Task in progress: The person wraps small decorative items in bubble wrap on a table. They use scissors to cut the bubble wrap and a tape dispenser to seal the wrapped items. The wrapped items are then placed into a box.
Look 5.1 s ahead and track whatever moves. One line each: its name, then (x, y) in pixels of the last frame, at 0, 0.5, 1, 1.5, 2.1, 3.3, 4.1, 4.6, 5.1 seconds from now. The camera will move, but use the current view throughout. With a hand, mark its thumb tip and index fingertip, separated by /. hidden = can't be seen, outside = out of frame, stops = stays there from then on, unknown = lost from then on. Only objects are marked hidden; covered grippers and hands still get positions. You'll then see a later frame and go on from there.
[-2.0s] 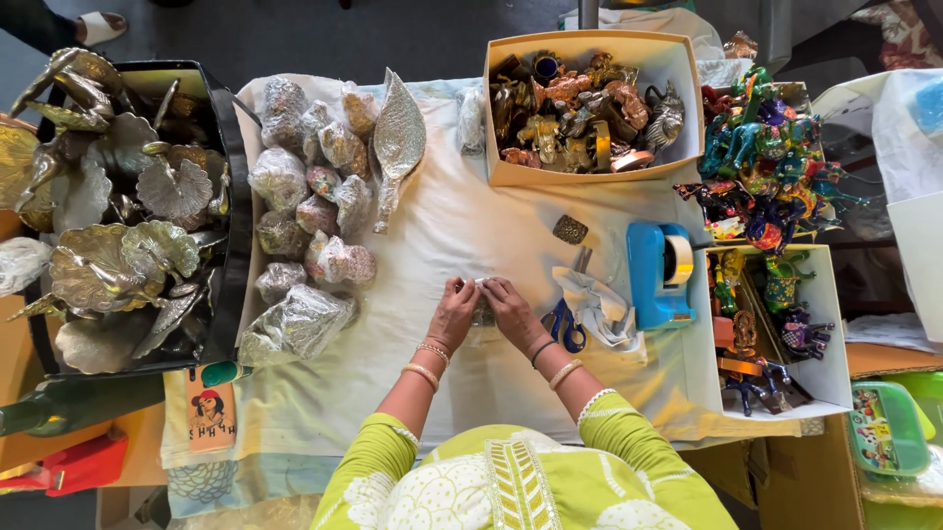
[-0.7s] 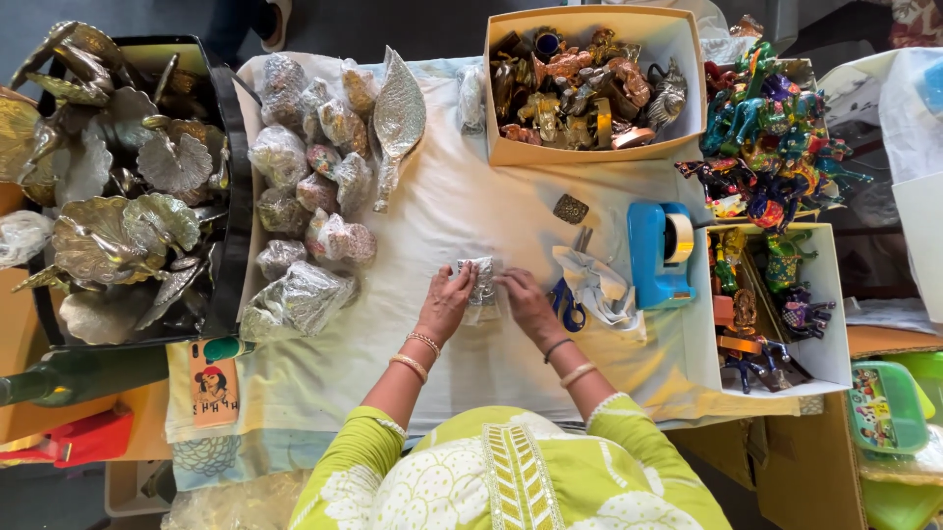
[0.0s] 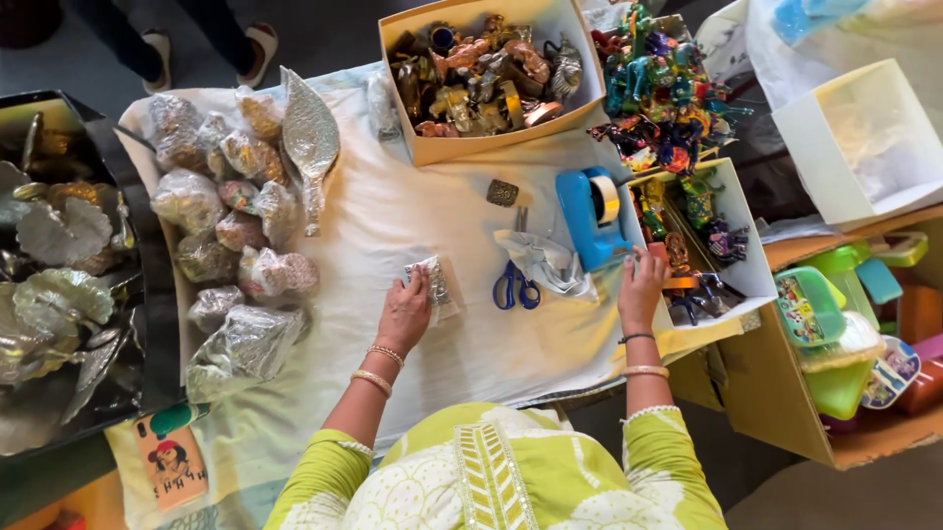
left hand: (425, 297)/(425, 268) (427, 297)/(425, 266) (428, 300)/(424, 267) (426, 300)/(425, 268) (432, 302)/(431, 278) (431, 306)/(431, 283) (415, 327)/(441, 305) (434, 297)/(459, 280) (425, 314)/(416, 290)
right hand: (628, 257)/(635, 247) (624, 234)/(625, 236) (625, 258)/(637, 258) (625, 263)/(625, 265) (454, 269)/(459, 270) (442, 276)/(452, 258) (464, 317)/(446, 301) (469, 308)/(473, 287) (441, 318)/(451, 288)

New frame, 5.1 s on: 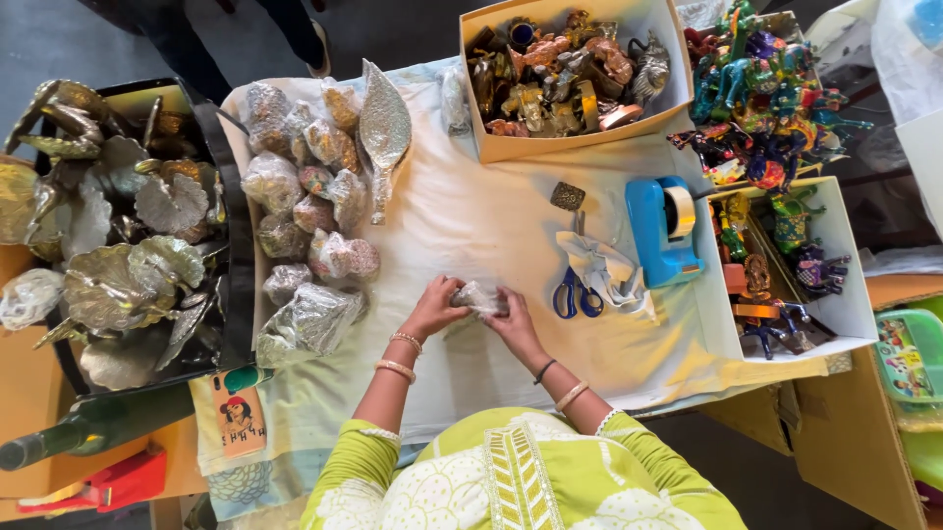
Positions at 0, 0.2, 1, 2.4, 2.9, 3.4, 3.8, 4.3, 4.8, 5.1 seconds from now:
small silver box in clear wrap: (479, 299) (467, 301) (464, 304) (471, 287) (469, 291) (468, 282) (469, 277) (470, 276) (474, 277) (469, 264)
left hand: (469, 310)/(463, 286) (468, 308)/(465, 285) (460, 292)/(452, 291) (466, 289)/(462, 283) (458, 294)/(466, 283) (457, 299)/(462, 285) (453, 289)/(462, 274) (451, 289)/(466, 271) (460, 293)/(470, 276) (457, 281)/(467, 266)
right hand: (485, 316)/(498, 287) (484, 297)/(479, 284) (476, 289)/(483, 274) (481, 279)/(481, 273) (480, 290)/(479, 286) (481, 292)/(472, 286) (482, 286)/(469, 277) (474, 281)/(471, 279) (535, 271)/(545, 263) (694, 251)/(701, 248)

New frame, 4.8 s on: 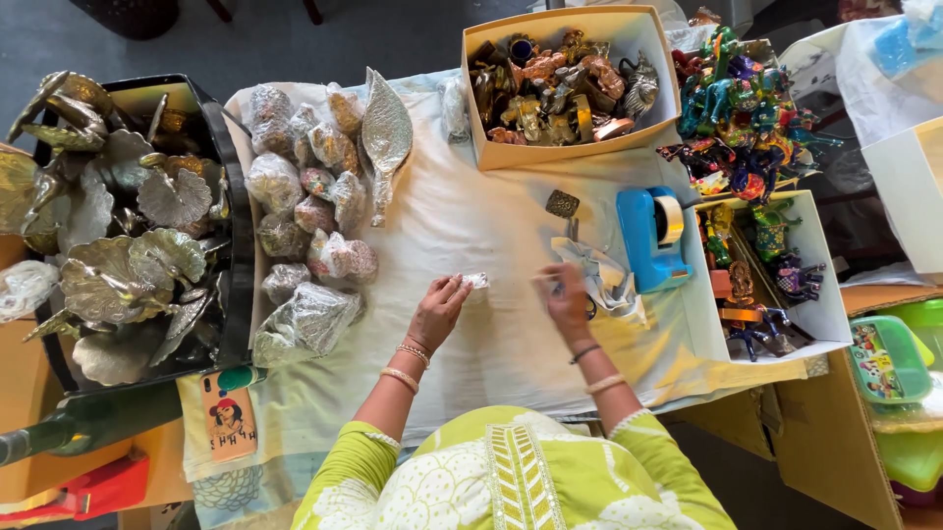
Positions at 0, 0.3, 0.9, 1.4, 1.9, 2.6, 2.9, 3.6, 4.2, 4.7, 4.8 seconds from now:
small silver box in clear wrap: (474, 283) (470, 270) (464, 250) (467, 254) (464, 256) stops
left hand: (460, 298)/(471, 281) (458, 286)/(468, 272) (452, 266)/(462, 249) (456, 269)/(465, 253) (454, 273)/(462, 255) (452, 273)/(460, 254) (452, 272)/(458, 254) (450, 271)/(456, 256) (446, 266)/(446, 256) (445, 271)/(448, 264) (444, 270)/(449, 264)
right hand: (534, 278)/(544, 270) (686, 260)/(692, 257) (677, 263)/(682, 263) (680, 291)/(688, 292) (640, 311)/(642, 309) (462, 250)/(469, 250) (460, 252)/(466, 247) (463, 262)/(463, 255) stops

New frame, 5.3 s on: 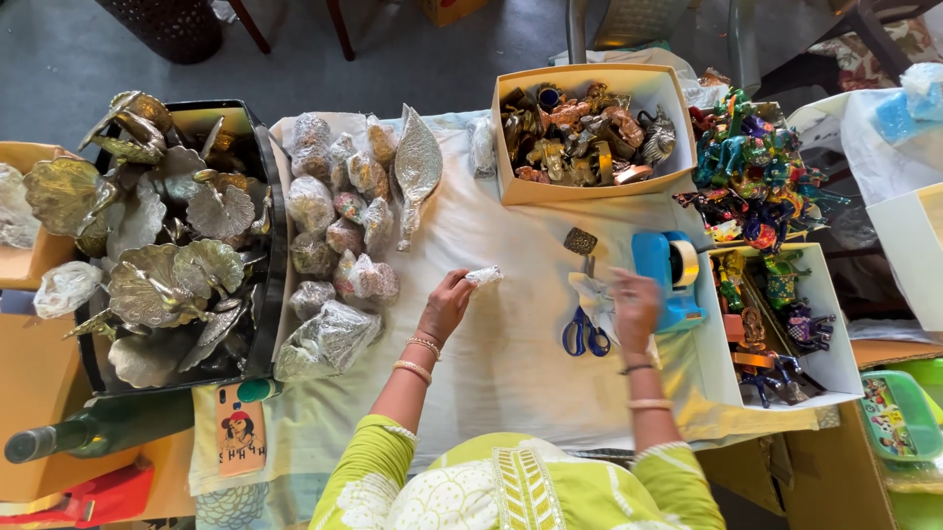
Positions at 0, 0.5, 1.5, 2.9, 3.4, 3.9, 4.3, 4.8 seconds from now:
right hand: (614, 279)/(614, 270) (701, 306)/(708, 305) (702, 322)/(716, 326) (540, 305)/(543, 309) (478, 278)/(483, 278) (478, 282)/(485, 273) (480, 286)/(482, 280) (483, 290)/(483, 282)

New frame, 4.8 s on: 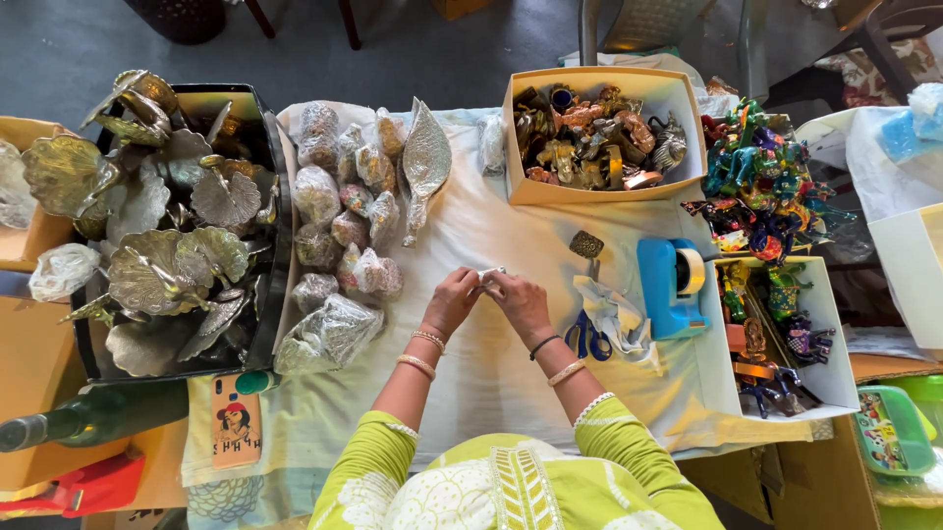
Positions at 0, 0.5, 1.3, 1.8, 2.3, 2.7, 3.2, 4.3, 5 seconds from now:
small silver box in clear wrap: (488, 277) (487, 279) (493, 303) (501, 298) (501, 306) (501, 302) (509, 299) (507, 292) (511, 302)
left hand: (481, 287)/(477, 279) (481, 291)/(481, 272) (478, 332)/(468, 307) (494, 306)/(487, 287) (493, 302)/(490, 286) (495, 303)/(489, 278) (495, 307)/(500, 273) (495, 296)/(492, 273) (502, 310)/(501, 286)
right hand: (487, 287)/(488, 280) (491, 293)/(491, 279) (508, 304)/(507, 292) (522, 294)/(521, 281) (510, 300)/(508, 290) (510, 302)/(506, 280) (512, 302)/(514, 280) (550, 287)/(548, 270) (509, 309)/(508, 292)

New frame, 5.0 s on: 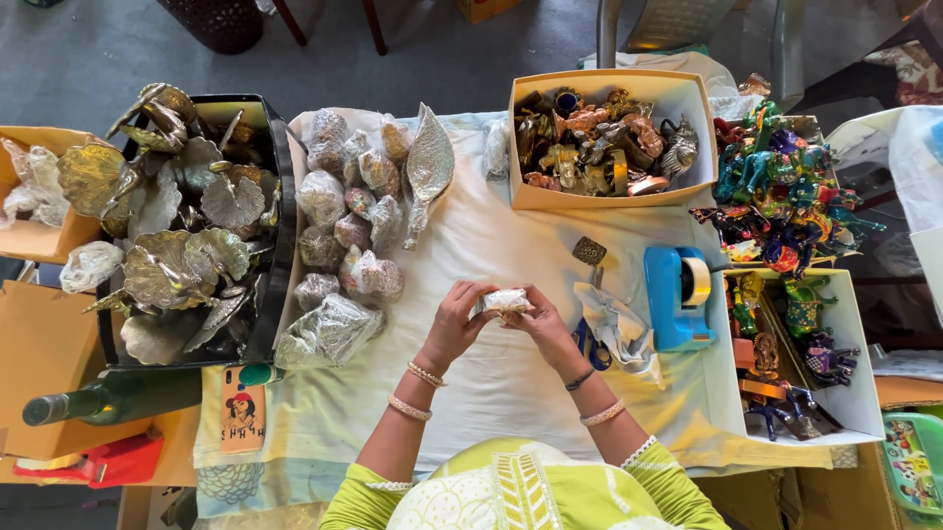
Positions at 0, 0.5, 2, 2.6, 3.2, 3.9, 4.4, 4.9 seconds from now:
small silver box in clear wrap: (507, 303) (505, 289) (483, 293) (482, 295) (492, 297) (499, 319) (485, 331) (463, 289)
left hand: (496, 311)/(494, 287) (477, 332)/(469, 281) (483, 308)/(483, 286) (473, 314)/(478, 280) (479, 312)/(485, 288) (484, 343)/(494, 323) (476, 348)/(470, 333) (455, 304)/(445, 289)
right hand: (507, 311)/(507, 294) (506, 307)/(513, 282) (489, 304)/(482, 295) (489, 303)/(482, 292) (574, 295)/(581, 278) (555, 327)/(544, 327) (503, 336)/(499, 333) (519, 302)/(521, 291)

